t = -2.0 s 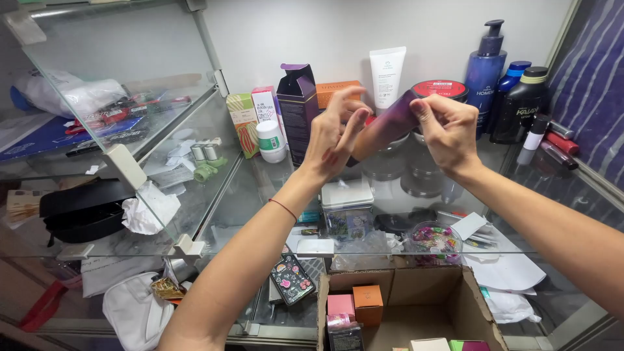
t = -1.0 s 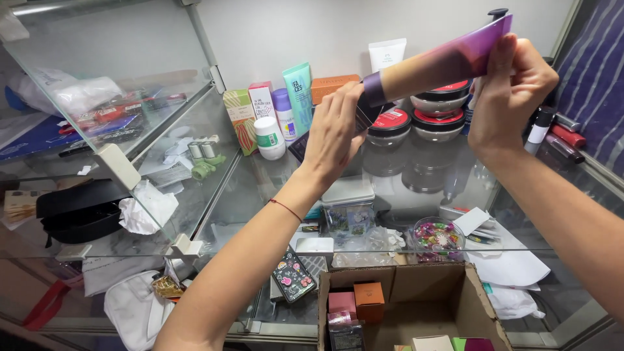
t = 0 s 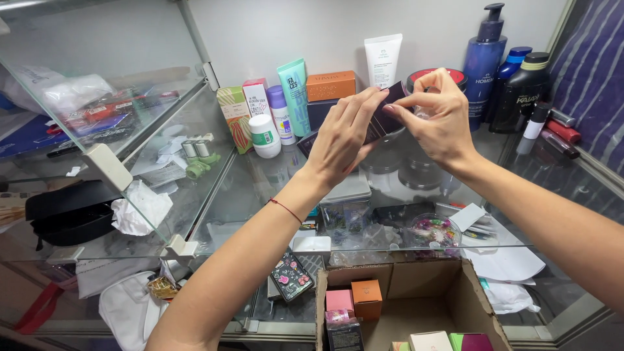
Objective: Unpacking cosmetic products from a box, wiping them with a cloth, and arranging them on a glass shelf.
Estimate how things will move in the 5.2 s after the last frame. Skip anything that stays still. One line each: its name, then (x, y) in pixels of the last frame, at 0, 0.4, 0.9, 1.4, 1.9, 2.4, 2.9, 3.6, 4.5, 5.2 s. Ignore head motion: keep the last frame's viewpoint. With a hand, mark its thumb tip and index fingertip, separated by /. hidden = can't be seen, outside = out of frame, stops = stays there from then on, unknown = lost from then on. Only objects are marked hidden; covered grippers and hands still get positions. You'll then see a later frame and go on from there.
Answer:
tall dark purple carton: (366, 119) (365, 113) (373, 123) (357, 115) (357, 115) (361, 133) (360, 137) (340, 108) (355, 130) (351, 116)
small white wiping cloth: (421, 112) (422, 107) (417, 114) (416, 110) (415, 106) (414, 101) (354, 114) (331, 165) (343, 117) (337, 153)
left hand: (377, 140)/(387, 90) (375, 128)/(374, 84) (384, 137)/(384, 106) (380, 122)/(358, 90) (377, 122)/(358, 80) (362, 107)/(350, 79) (337, 91)/(362, 76) (321, 77)/(332, 60) (340, 87)/(355, 87) (346, 88)/(344, 74)
right hand: (391, 104)/(394, 102) (391, 102)/(393, 91) (382, 113)/(393, 95) (380, 116)/(372, 102) (377, 122)/(369, 101) (415, 106)/(401, 75) (373, 128)/(349, 117) (346, 190)/(328, 183) (361, 142)/(341, 131) (349, 174)/(338, 172)

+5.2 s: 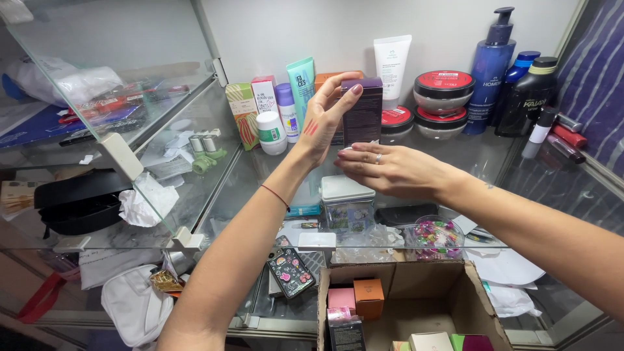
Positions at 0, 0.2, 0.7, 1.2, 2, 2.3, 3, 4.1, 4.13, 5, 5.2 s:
tall dark purple carton: (362, 115) (360, 116) (358, 116) (360, 127) (343, 101) (346, 108) (297, 96) (298, 111) stops
small white wiping cloth: (347, 151) (353, 140) (373, 105) (381, 100) (361, 139) (373, 147) hidden hidden hidden hidden hidden
left hand: (358, 86)/(356, 73) (359, 86)/(345, 66) (396, 126)/(382, 86) (375, 92)/(357, 70) (317, 72)/(336, 74) (312, 69)/(339, 81) (305, 58)/(261, 47) (311, 82)/(274, 85) (312, 83)/(273, 85) outside/(417, 331) (382, 325)/(382, 304)
right hand: (359, 172)/(347, 171) (361, 176)/(355, 176) (398, 115)/(369, 108) (399, 111)/(375, 108) (372, 163)/(353, 165) (363, 175)/(343, 178) (381, 144)/(370, 143) (378, 151)/(372, 154) (378, 151)/(372, 154) (386, 146)/(382, 153) (386, 144)/(384, 151)

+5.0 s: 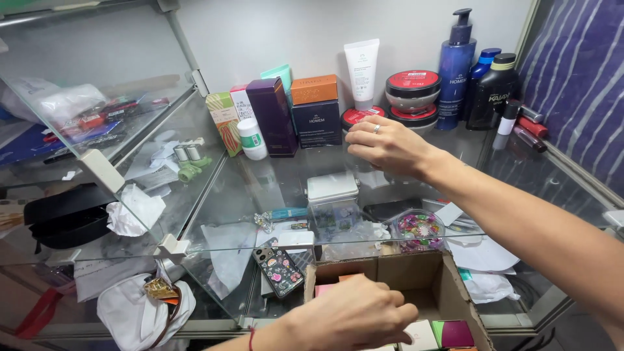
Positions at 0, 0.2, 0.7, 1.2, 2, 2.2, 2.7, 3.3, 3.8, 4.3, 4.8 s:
tall orange Tukuma carton: (349, 278) (355, 282) (370, 294) (399, 243) (352, 143) (347, 139) (335, 130) (341, 133) (343, 134) (340, 131) (336, 136)
left hand: (410, 340)/(391, 319) (364, 315)/(362, 296) (355, 293)/(367, 291) (377, 240)/(390, 180) (367, 142)/(352, 88) (363, 145)/(338, 91) (347, 129)/(335, 84) (352, 151)/(353, 115) (352, 149)/(351, 112) (349, 144)/(351, 105) (353, 143)/(355, 111)
right hand: (358, 144)/(355, 150) (358, 142)/(357, 149) (358, 142)/(357, 150) (364, 140)/(356, 148) (380, 112)/(380, 123) (389, 105)/(384, 118) (355, 109)/(349, 92) (355, 132)/(359, 129) (362, 127)/(357, 126) (370, 113)/(362, 114) (361, 125)/(348, 127)

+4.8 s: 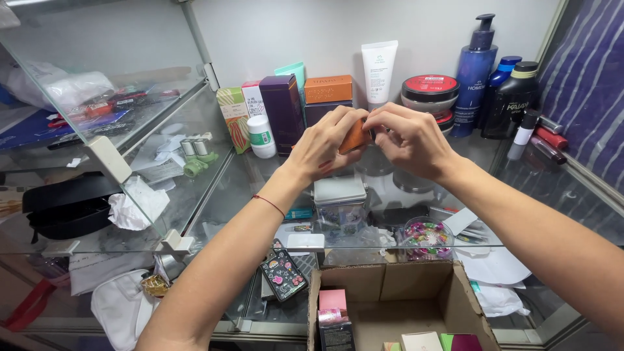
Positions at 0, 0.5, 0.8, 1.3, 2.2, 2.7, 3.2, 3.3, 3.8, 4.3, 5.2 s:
small white wiping cloth: hidden hidden hidden hidden (431, 109) (423, 117) (402, 134) (400, 115) (371, 113) (335, 140) (360, 94)
tall orange Tukuma carton: (353, 137) (354, 134) (351, 133) (352, 141) (338, 128) (327, 166) stops
orange tube with black cap: hidden hidden hidden (376, 137) (394, 94) (384, 116) (371, 132) (368, 134) (354, 138) (350, 118) (340, 130)
left hand: (365, 146)/(369, 114) (358, 145)/(364, 113) (359, 143)/(365, 108) (357, 156)/(368, 112) (356, 140)/(353, 104) (371, 170)/(369, 119) (388, 154)/(382, 115) (386, 149)/(380, 115) (337, 94)/(375, 105) (314, 85)/(359, 98) (330, 87)/(359, 89)
right hand: (376, 128)/(362, 130) (378, 129)/(374, 136) (378, 129)/(365, 125) (372, 147)/(369, 140) (438, 63)/(433, 67) (421, 73)/(411, 81) (397, 91)/(385, 90) (406, 86)/(396, 66) (371, 115)/(362, 106) (343, 167)/(334, 167) (369, 122)/(350, 108)

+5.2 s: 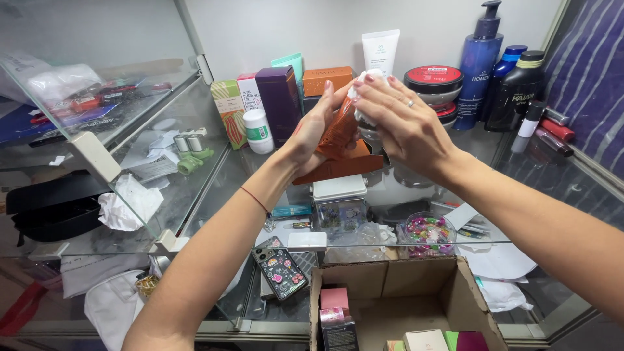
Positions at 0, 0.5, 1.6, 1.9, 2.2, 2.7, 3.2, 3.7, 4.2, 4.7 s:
small white wiping cloth: (363, 88) (335, 125) (359, 102) (337, 124) (330, 142) (364, 96) (382, 80) hidden hidden hidden
orange tube with black cap: (340, 127) (336, 102) (354, 138) (352, 109) (344, 114) (337, 115) (349, 127) (354, 147) (398, 99) (400, 106)
left hand: (330, 80)/(361, 83) (331, 81)/(351, 89) (326, 75)/(376, 96) (301, 71)/(362, 92) (321, 78)/(353, 93) (332, 71)/(362, 89) (351, 94)/(371, 100) (362, 101)/(389, 129) (339, 90)/(359, 99) (366, 171)/(369, 145)
right hand: (372, 118)/(352, 103) (345, 160)/(331, 154) (356, 125)/(348, 101) (344, 164)/(330, 156) (348, 176)/(338, 175) (370, 129)/(360, 127) (389, 104)/(366, 104) (376, 114)/(365, 98) (443, 43)/(435, 57) (438, 65)/(438, 74)

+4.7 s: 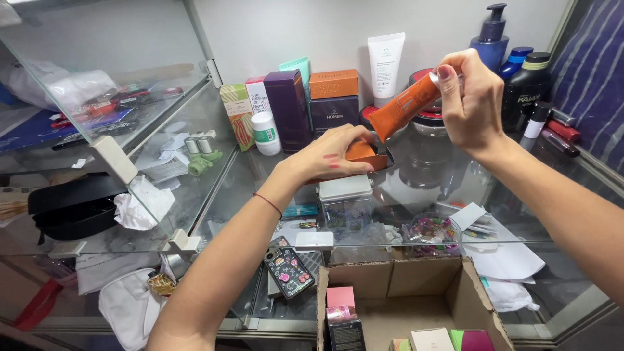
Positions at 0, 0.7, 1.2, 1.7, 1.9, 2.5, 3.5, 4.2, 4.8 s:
small white wiping cloth: hidden (446, 103) (427, 117) (425, 119) (421, 123) (410, 140) (353, 143) (339, 155) (385, 96)
tall orange Tukuma carton: (351, 159) (353, 132) (368, 128) (365, 120) (365, 125) (363, 121) (363, 122) (357, 122) (362, 138)
orange tube with black cap: (406, 105) (407, 96) (393, 114) hidden hidden hidden hidden hidden hidden
left hand: (373, 168)/(376, 144) (373, 134)/(367, 101) (380, 146)/(383, 99) (381, 138)/(380, 91) (382, 143)/(382, 110) (381, 140)/(379, 93) (343, 84)/(361, 77) (334, 85)/(359, 78) (356, 92)/(371, 102)
right hand: (442, 66)/(442, 74) (457, 67)/(450, 77) (404, 103)/(403, 103) (394, 117)/(399, 95) (388, 127)/(395, 100) (379, 139)/(374, 118) (370, 173)/(351, 170) (362, 178)/(339, 176) (404, 109)/(384, 89)

